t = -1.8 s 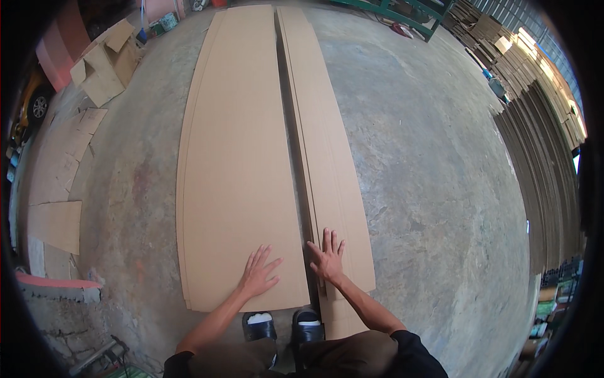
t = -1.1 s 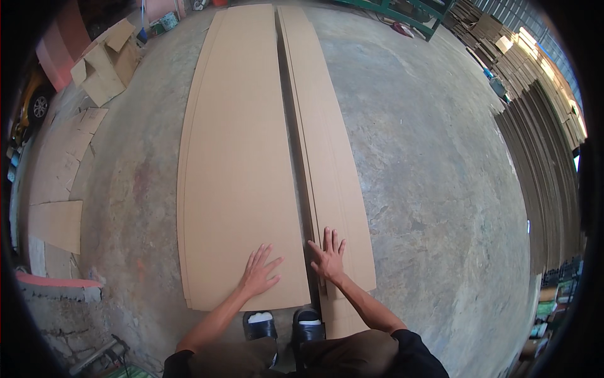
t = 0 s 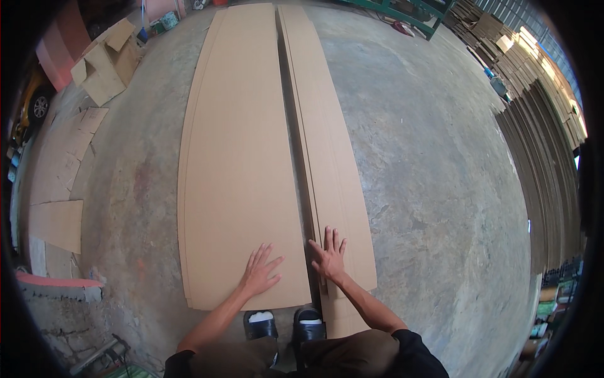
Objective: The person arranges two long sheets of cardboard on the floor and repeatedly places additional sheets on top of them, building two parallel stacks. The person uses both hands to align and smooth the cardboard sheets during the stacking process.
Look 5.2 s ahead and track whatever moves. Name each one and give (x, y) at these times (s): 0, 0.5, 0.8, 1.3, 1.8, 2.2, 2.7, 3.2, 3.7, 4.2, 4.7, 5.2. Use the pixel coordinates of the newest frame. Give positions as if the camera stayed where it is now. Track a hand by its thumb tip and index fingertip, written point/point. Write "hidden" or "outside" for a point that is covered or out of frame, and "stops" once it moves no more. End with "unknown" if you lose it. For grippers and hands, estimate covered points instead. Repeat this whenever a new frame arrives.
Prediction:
wide cardboard sheet: hidden hidden hidden hidden hidden outside (242, 113) (245, 136) (251, 151) (247, 144) (247, 143) hidden
narrow cardboard strip: hidden hidden hidden hidden hidden outside (322, 113) (324, 134) (332, 139) (330, 142) (333, 143) hidden
wide cardboard sheet: hidden hidden hidden hidden hidden hidden hidden hidden hidden hidden (244, 12) (242, 131)
narrow cardboard strip: hidden hidden hidden hidden hidden hidden hidden hidden hidden hidden (307, 21) (323, 122)

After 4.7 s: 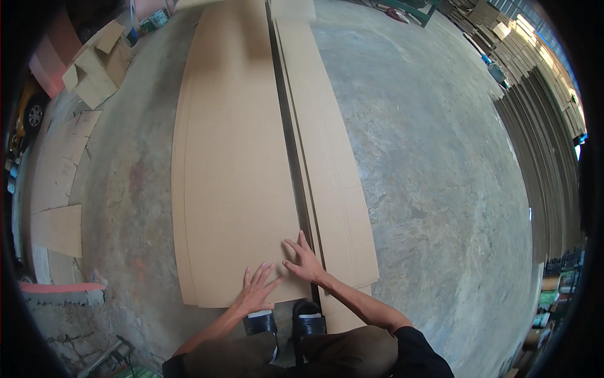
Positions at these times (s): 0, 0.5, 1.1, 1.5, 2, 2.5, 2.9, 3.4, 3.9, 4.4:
wide cardboard sheet: (226, 6) (232, 125) (234, 132) (233, 136) (230, 138) hidden hidden hidden hidden hidden
narrow cardboard strip: (293, 9) (314, 111) (318, 121) (317, 123) (320, 127) hidden hidden hidden hidden hidden
wide cardboard sheet: hidden hidden hidden hidden (230, 10) (235, 146) (234, 145) (233, 143) (233, 143) hidden
narrow cardboard strip: hidden hidden hidden hidden (291, 8) (331, 115) (326, 121) (319, 130) (318, 128) hidden
left hand: (273, 307)/(283, 279) (257, 254)/(250, 229) (261, 252)/(255, 226) (222, 252)/(204, 231) (207, 256)/(183, 237) (263, 259)/(255, 233) unknown
right hand: (283, 263)/(287, 237) (316, 225)/(330, 203) (325, 256)/(339, 234) (299, 261)/(307, 239) (276, 269)/(291, 239) (323, 228)/(340, 206) unknown

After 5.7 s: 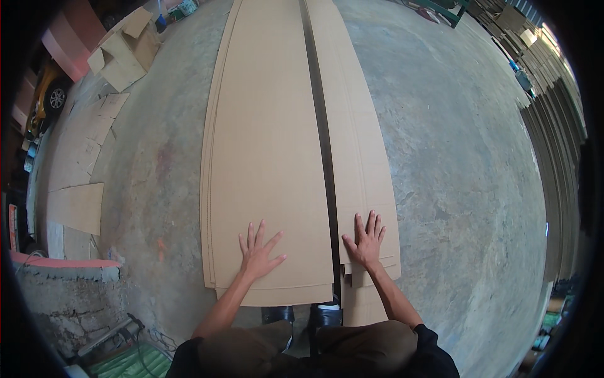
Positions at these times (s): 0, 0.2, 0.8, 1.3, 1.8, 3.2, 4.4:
wide cardboard sheet: (269, 128) (265, 116) stops

